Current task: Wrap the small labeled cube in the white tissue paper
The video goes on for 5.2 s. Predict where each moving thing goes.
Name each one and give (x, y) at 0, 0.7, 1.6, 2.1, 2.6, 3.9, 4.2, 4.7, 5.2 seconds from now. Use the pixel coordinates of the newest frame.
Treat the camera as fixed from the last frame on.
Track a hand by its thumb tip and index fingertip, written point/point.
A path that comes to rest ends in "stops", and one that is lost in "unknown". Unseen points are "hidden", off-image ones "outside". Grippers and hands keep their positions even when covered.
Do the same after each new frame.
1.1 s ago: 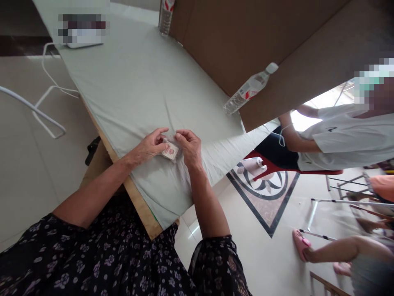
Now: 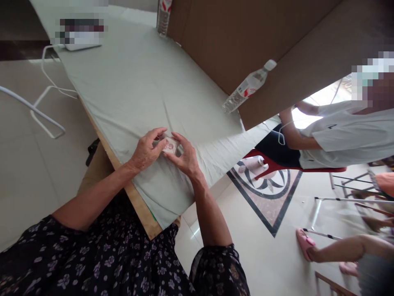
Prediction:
small cube with red label: (171, 147) (165, 145) (165, 143) (165, 142) (169, 142) (171, 144) (171, 144) (171, 144) (187, 140)
white tissue paper: (171, 146) (162, 143) (164, 143) (165, 142) (172, 136) (175, 134) (172, 134) (174, 140) (172, 145)
left hand: (164, 140)/(167, 129) (148, 138)/(150, 124) (163, 148)/(163, 125) (164, 146)/(163, 126) (166, 150)/(170, 124) (151, 129)/(150, 132) (143, 127)/(144, 127) (159, 138)/(159, 140) (154, 152)/(157, 139)
right hand: (161, 152)/(168, 132) (190, 142)/(194, 133) (172, 143)/(168, 142) (170, 140)/(166, 144) (182, 115)/(179, 118) (193, 130)/(195, 140) (197, 133)/(198, 133) (180, 160)/(175, 161) (183, 144)/(186, 133)

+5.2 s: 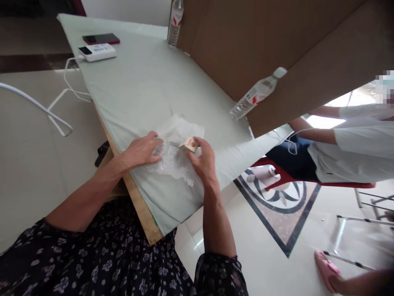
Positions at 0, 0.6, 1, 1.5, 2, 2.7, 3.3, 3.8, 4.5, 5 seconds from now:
small cube with red label: (191, 146) (213, 149) (213, 149) (212, 148) (174, 148) (175, 149) (175, 149) (177, 148) (176, 150) (173, 149)
white tissue paper: (175, 150) (172, 145) (175, 144) (175, 146) (175, 146) (175, 146) (176, 138) stops
left hand: (158, 156)/(161, 144) (161, 153)/(160, 140) (165, 158)/(168, 145) (164, 162)/(165, 141) (164, 162)/(166, 140) (161, 162)/(163, 139) (167, 152)/(166, 151) (173, 144)/(167, 146) (172, 144)/(165, 147) (164, 144)/(163, 144)
right hand: (187, 150)/(190, 138) (174, 156)/(178, 141) (173, 157)/(177, 145) (205, 150)/(212, 143) (172, 155)/(174, 141) (175, 169)/(180, 151) (183, 154)/(181, 157) (182, 148)/(184, 152) (191, 147)/(189, 146) (173, 152)/(169, 149)

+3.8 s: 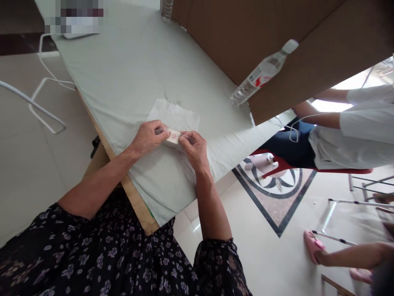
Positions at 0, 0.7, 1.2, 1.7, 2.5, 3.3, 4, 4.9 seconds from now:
white tissue paper: (174, 124) (173, 127) (173, 125) (171, 124) (175, 123) (179, 130) (182, 127) (175, 126)
left hand: (169, 134)/(163, 135) (168, 134)/(161, 137) (160, 134)/(159, 134) (152, 131)/(143, 123) (156, 132)/(153, 133) (166, 141)/(171, 146) (172, 141)/(176, 141) (173, 140)/(175, 128)
right hand: (179, 137)/(181, 141) (188, 136)/(186, 135) (170, 142)/(165, 139) (167, 142)/(165, 139) (168, 141)/(165, 140) (191, 146)/(186, 143) (187, 139)/(196, 125) (176, 147)/(178, 126)

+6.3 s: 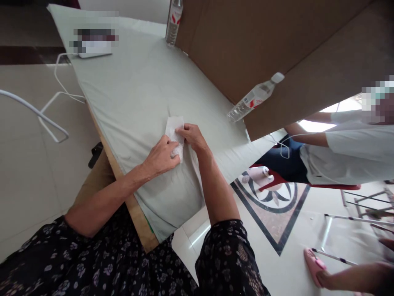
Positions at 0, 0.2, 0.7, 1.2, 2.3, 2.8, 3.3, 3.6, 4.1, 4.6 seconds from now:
small cube with red label: (177, 153) (176, 154) (175, 155) (174, 152) (169, 158) (171, 153) (170, 151) (169, 152) (171, 152) (169, 156)
white tissue paper: (175, 136) (178, 135) (178, 144) (176, 150) (170, 154) (172, 147) (171, 148) (170, 150) (172, 149) (170, 152)
left hand: (175, 155)/(178, 149) (175, 155)/(177, 148) (173, 156)/(170, 130) (175, 153)/(169, 146) (166, 152)/(162, 154) (170, 150)/(171, 134) (167, 155)/(170, 132) (168, 156)/(172, 134) (169, 154)/(171, 132) (169, 152)/(170, 134)
right hand: (176, 130)/(181, 133) (178, 128)/(179, 130) (178, 141)/(177, 143) (179, 150)/(173, 149) (168, 157)/(171, 137) (172, 149)/(184, 133) (165, 156)/(170, 141) (167, 157)/(167, 142) (171, 154)/(179, 137) (175, 143)/(173, 143)

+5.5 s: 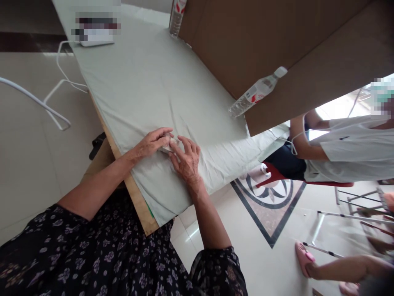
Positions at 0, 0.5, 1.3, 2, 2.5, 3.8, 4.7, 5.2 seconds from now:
small cube with red label: (169, 146) (170, 142) (170, 142) (170, 139) (171, 145) (170, 146) (173, 138) (173, 138)
white tissue paper: (169, 145) (170, 140) (169, 141) (170, 138) (173, 138) (180, 132) (181, 128) (178, 140)
left hand: (171, 139)/(174, 131) (170, 140)/(172, 126) (162, 137)/(164, 125) (165, 141)/(167, 128) (167, 144)/(168, 131) (167, 140)/(163, 136) (171, 144)/(173, 132) (158, 127)/(154, 138)
right hand: (169, 153)/(167, 144) (167, 147)/(173, 131) (185, 143)/(182, 141) (174, 139)/(172, 141) (182, 113)/(180, 117) (192, 137)/(190, 144) (181, 136)/(187, 129) (180, 172)/(174, 172)

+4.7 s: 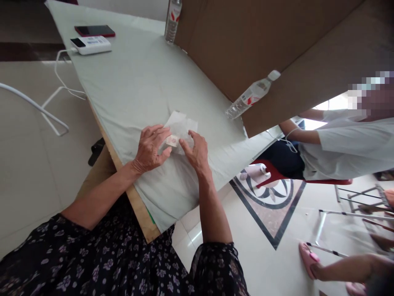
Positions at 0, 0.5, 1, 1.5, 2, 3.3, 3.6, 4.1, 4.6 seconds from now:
small cube with red label: (172, 142) (172, 142) (170, 142) (210, 147) (210, 147) (210, 147) (210, 147) (210, 147) (179, 137)
white tissue paper: (179, 132) (176, 144) (173, 138) (173, 138) (170, 140) (168, 140) stops
left hand: (169, 148)/(171, 136) (156, 132)/(152, 143) (147, 153)/(153, 149) (147, 154)/(152, 150) (171, 141)/(174, 129) (162, 152)/(157, 134) (169, 154)/(167, 136) (169, 154)/(166, 137) (158, 147)/(157, 129)
right hand: (179, 139)/(185, 132) (179, 175)/(173, 176) (169, 147)/(170, 135) (207, 150)/(217, 139) (176, 134)/(175, 124) (176, 136)/(177, 129) (178, 133)/(177, 128) (207, 145)/(215, 132) (176, 143)/(172, 126)

